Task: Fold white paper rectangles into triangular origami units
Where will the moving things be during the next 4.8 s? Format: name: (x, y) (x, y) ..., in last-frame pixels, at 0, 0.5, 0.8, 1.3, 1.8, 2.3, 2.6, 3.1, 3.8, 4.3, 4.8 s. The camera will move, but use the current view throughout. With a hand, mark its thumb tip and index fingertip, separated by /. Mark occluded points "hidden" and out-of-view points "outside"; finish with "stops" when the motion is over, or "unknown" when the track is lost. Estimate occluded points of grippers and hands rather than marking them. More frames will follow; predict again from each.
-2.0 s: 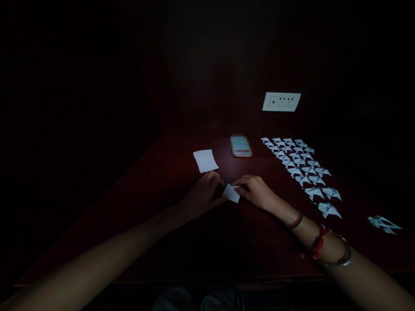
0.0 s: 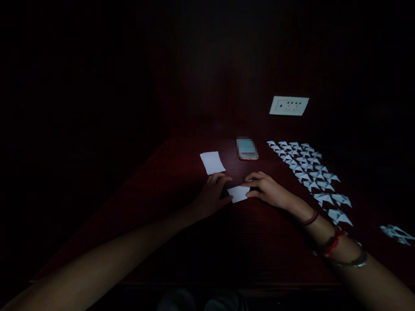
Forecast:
left hand: (231, 197)/(234, 180) (230, 196)/(233, 183) (230, 195)/(232, 189) (230, 193)/(234, 188) (231, 185)/(236, 180) (231, 186)/(233, 185) (231, 188)/(239, 185) (230, 188)/(238, 176) (237, 192)/(241, 188) (233, 190)/(237, 182) (234, 190)/(238, 175)
right hand: (248, 194)/(240, 187) (249, 192)/(243, 187) (249, 190)/(242, 187) (249, 184)/(242, 185) (250, 186)/(243, 185) (250, 185)/(244, 185) (249, 192)/(243, 187) (249, 188)/(243, 186) (251, 177)/(249, 176) (250, 183)/(246, 168) (247, 187)/(241, 168)

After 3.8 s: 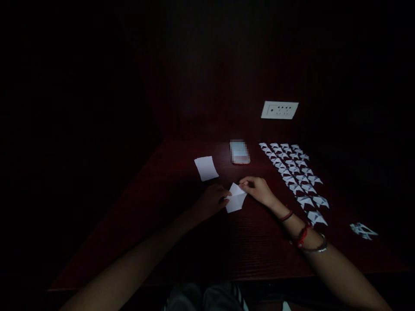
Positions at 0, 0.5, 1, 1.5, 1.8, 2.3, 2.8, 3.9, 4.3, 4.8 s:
folded white paper: (235, 198) (231, 194) (231, 195) (232, 197) (231, 198) (230, 202) (228, 203) (227, 191) stops
left hand: (228, 200)/(232, 196) (225, 199)/(228, 191) (226, 199)/(229, 184) (229, 199)/(229, 179) (225, 197)/(230, 184) (224, 200)/(230, 192) (222, 198)/(228, 195) (224, 193)/(225, 191) stops
right hand: (242, 186)/(239, 184) (240, 191)/(237, 177) (237, 196)/(232, 178) (236, 195)/(232, 184) (236, 197)/(231, 191) (234, 196)/(232, 198) (233, 199)/(230, 195) (233, 192)/(229, 194) (233, 192)/(229, 192) (233, 192)/(229, 190)

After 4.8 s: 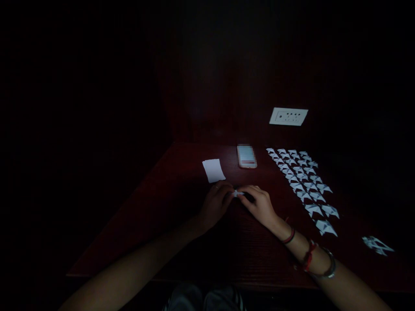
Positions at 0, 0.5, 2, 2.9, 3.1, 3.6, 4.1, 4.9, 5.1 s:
folded white paper: (236, 194) (235, 194) (237, 198) (234, 196) (234, 198) (234, 202) (235, 203) stops
left hand: (233, 194)/(236, 193) (232, 195)/(235, 192) (235, 195)/(236, 196) (232, 194)/(233, 188) (232, 198)/(233, 187) (231, 202)/(236, 198) (230, 204)/(237, 200) (222, 214)/(239, 203) (225, 213)/(240, 206)
right hand: (241, 196)/(237, 194) (240, 195)/(236, 195) (241, 194)/(237, 196) (243, 195)/(242, 199) (243, 196)/(241, 199) (242, 200)/(241, 202) (242, 203)/(242, 205) stops

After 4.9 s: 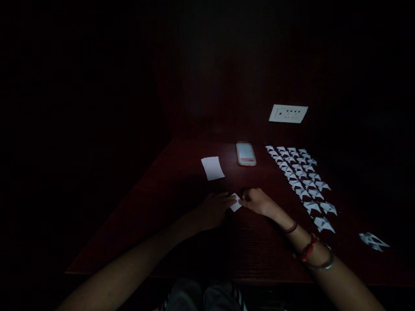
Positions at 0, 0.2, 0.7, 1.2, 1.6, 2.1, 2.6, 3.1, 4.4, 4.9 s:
left hand: (221, 211)/(238, 201) (223, 211)/(239, 203) (221, 208)/(237, 202) (217, 201)/(235, 201) (220, 202)/(237, 201) (219, 203)/(236, 202) (218, 207)/(235, 206) (217, 210)/(231, 206) (224, 216)/(241, 210) (224, 215)/(240, 210)
right hand: (242, 201)/(243, 202) (242, 201)/(244, 203) (246, 204)/(239, 205) (251, 202)/(244, 205) (248, 204)/(241, 205) (250, 200)/(246, 202) (250, 206)/(244, 205) (246, 206)/(238, 197) (241, 198)/(239, 193) (241, 198)/(239, 195)

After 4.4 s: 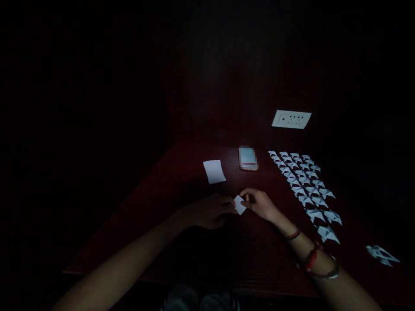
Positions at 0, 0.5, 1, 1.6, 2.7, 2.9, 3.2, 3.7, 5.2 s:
left hand: (225, 221)/(241, 215) (225, 220)/(241, 215) (225, 220)/(240, 216) (225, 220)/(240, 216) (229, 215)/(237, 212) (228, 215)/(237, 211) (228, 215)/(238, 211) (228, 215)/(238, 211) (232, 213)/(239, 207)

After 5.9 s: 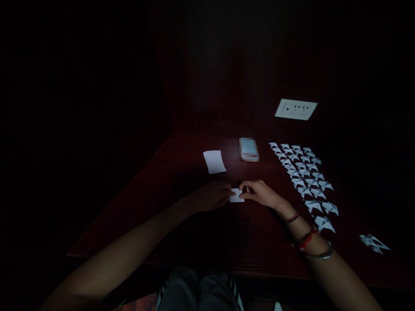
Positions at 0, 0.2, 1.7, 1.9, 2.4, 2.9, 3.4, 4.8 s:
right hand: (241, 197)/(240, 193) (241, 198)/(241, 193) (246, 203)/(242, 205) (243, 205)/(240, 201) (242, 202)/(240, 196) stops

